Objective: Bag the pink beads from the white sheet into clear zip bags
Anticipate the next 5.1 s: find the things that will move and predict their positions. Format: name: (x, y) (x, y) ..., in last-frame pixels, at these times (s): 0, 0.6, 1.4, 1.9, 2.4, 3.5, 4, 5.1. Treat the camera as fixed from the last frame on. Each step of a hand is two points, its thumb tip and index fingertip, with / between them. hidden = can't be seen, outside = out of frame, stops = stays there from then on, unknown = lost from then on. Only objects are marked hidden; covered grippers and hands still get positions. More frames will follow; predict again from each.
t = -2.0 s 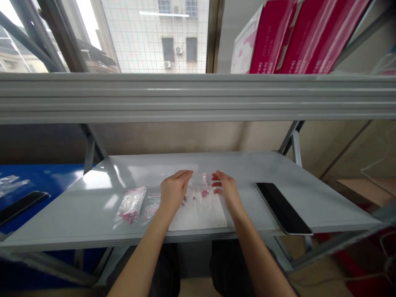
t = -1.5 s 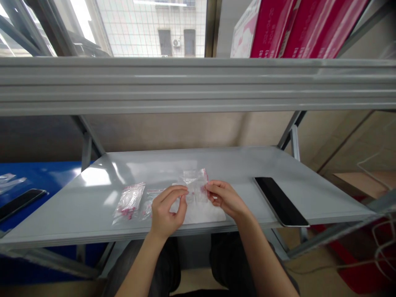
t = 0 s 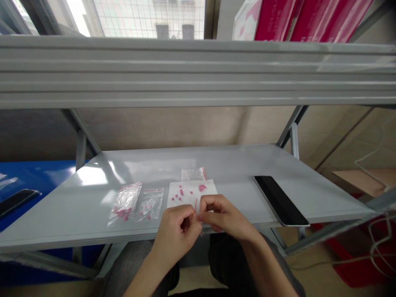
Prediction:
left hand: (193, 219)/(189, 231) (205, 223)/(203, 193) (202, 214)/(198, 198) (202, 212)/(198, 197) (201, 211)/(198, 197) stops
right hand: (197, 216)/(206, 220) (206, 210)/(211, 213) (208, 186)/(205, 185) (203, 186)/(202, 185) (210, 182)/(207, 182) (210, 187)/(206, 187) (201, 193)/(198, 191) (201, 191)/(200, 191)

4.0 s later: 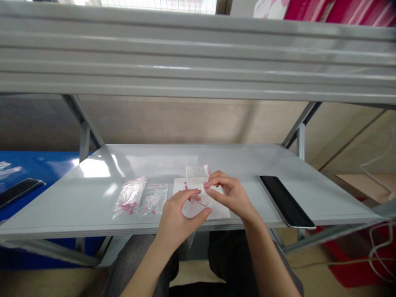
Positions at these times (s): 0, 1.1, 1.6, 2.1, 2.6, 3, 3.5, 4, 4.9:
clear zip bag with red seal: (194, 210) (195, 209) (194, 210) (195, 209) (193, 210) (203, 214) (200, 204) stops
left hand: (206, 208)/(202, 194) (204, 208)/(201, 194) (205, 207)/(201, 194) (205, 207)/(201, 194) (200, 207)/(199, 191) (197, 198)/(198, 202) (188, 196)/(190, 200) (195, 203)/(199, 204) (193, 201)/(196, 202)
right hand: (207, 190)/(204, 188) (206, 188)/(205, 188) (211, 186)/(207, 185) (210, 182)/(209, 181) (201, 207)/(200, 207) (212, 198)/(214, 197) (215, 193)/(219, 191) (206, 203)/(202, 202) (207, 199)/(206, 200)

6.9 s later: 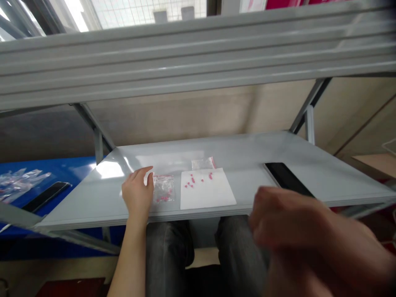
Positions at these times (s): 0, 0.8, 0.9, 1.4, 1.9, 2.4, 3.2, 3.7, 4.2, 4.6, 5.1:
clear zip bag with red seal: hidden (203, 164) (202, 170) (197, 192) (198, 208) (200, 213) (179, 198) (179, 198) (185, 211) stops
left hand: (152, 173)/(153, 167) (190, 159)/(195, 157) (190, 162)/(196, 158) (186, 196)/(187, 201) (203, 202)/(199, 221) (195, 211)/(191, 222) (188, 201)/(182, 181) (183, 201)/(179, 182) (191, 210)/(181, 193) (195, 208)/(185, 192) (194, 208)/(184, 193)

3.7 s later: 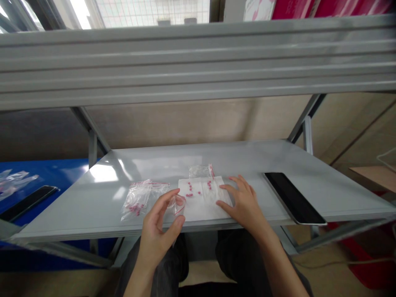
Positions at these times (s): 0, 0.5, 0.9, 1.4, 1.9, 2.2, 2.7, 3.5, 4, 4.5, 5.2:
clear zip bag with red seal: (175, 210) (181, 224) (184, 223) (181, 224) (181, 224) (180, 222) (181, 222) (181, 223) (185, 223) (189, 232) (193, 231)
left hand: (180, 214)/(177, 192) (188, 224)/(178, 204) (193, 222)/(182, 203) (191, 221)/(181, 204) (190, 221)/(181, 203) (189, 220)/(180, 204) (190, 220)/(181, 203) (188, 220)/(179, 202) (185, 219)/(178, 204) (180, 219)/(180, 226) (187, 226)/(189, 231)
right hand: (220, 198)/(220, 187) (199, 192)/(198, 194) (189, 206)/(189, 205) (193, 195)/(193, 196) (188, 199)/(183, 197) (187, 201)/(183, 201) (190, 194)/(185, 193) (184, 217)/(180, 213) (190, 209)/(191, 209) (198, 216)/(195, 212) (196, 224)/(193, 225)

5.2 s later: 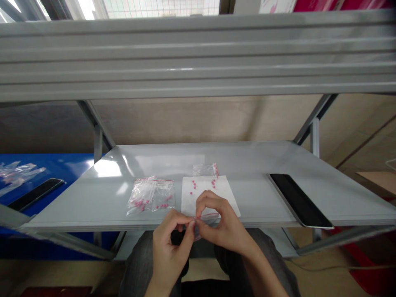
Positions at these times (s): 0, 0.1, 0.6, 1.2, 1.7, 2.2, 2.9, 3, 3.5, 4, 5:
clear zip bag with red seal: (198, 229) (198, 229) (199, 230) (197, 227) (195, 228) (165, 207) (161, 196) (161, 196) (167, 195) stops
clear zip bag with red seal: (205, 171) (205, 171) (205, 171) (205, 171) (205, 171) (205, 171) (205, 171) (205, 171) (205, 171) (210, 173) (207, 216)
left hand: (193, 223)/(194, 229) (193, 224)/(195, 229) (191, 223)/(193, 228) (189, 222)/(190, 226) (184, 221)/(185, 224) (158, 190)/(158, 188) (159, 217)/(160, 208) (158, 216)/(160, 208) (196, 178)/(202, 170) (197, 171)/(204, 169) (202, 213)/(201, 217)
right hand: (202, 222)/(199, 222) (202, 222)/(200, 223) (206, 220)/(204, 220) (209, 218)/(207, 219) (207, 211)/(207, 213) (178, 187)/(178, 190) (169, 184)/(165, 175) (169, 182)/(167, 175) (218, 181)/(207, 173) (218, 170)/(216, 178) (208, 216)/(214, 219)

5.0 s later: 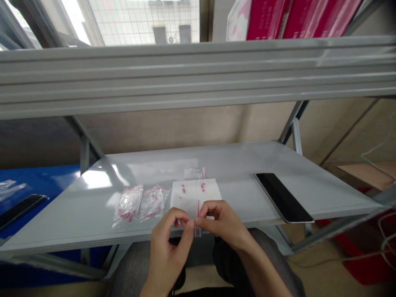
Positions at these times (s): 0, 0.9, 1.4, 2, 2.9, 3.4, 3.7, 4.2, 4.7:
clear zip bag with red seal: (192, 221) (193, 228) (193, 231) stops
left hand: (188, 218)/(187, 223) (186, 227)/(185, 240) (202, 237)/(198, 207) (198, 224)/(189, 210) (203, 223)/(193, 210) stops
right hand: (194, 222)/(200, 224) (204, 221)/(208, 226) (207, 223)/(210, 227) (210, 188)/(213, 194) (199, 204)/(200, 205) (206, 184)/(203, 184) stops

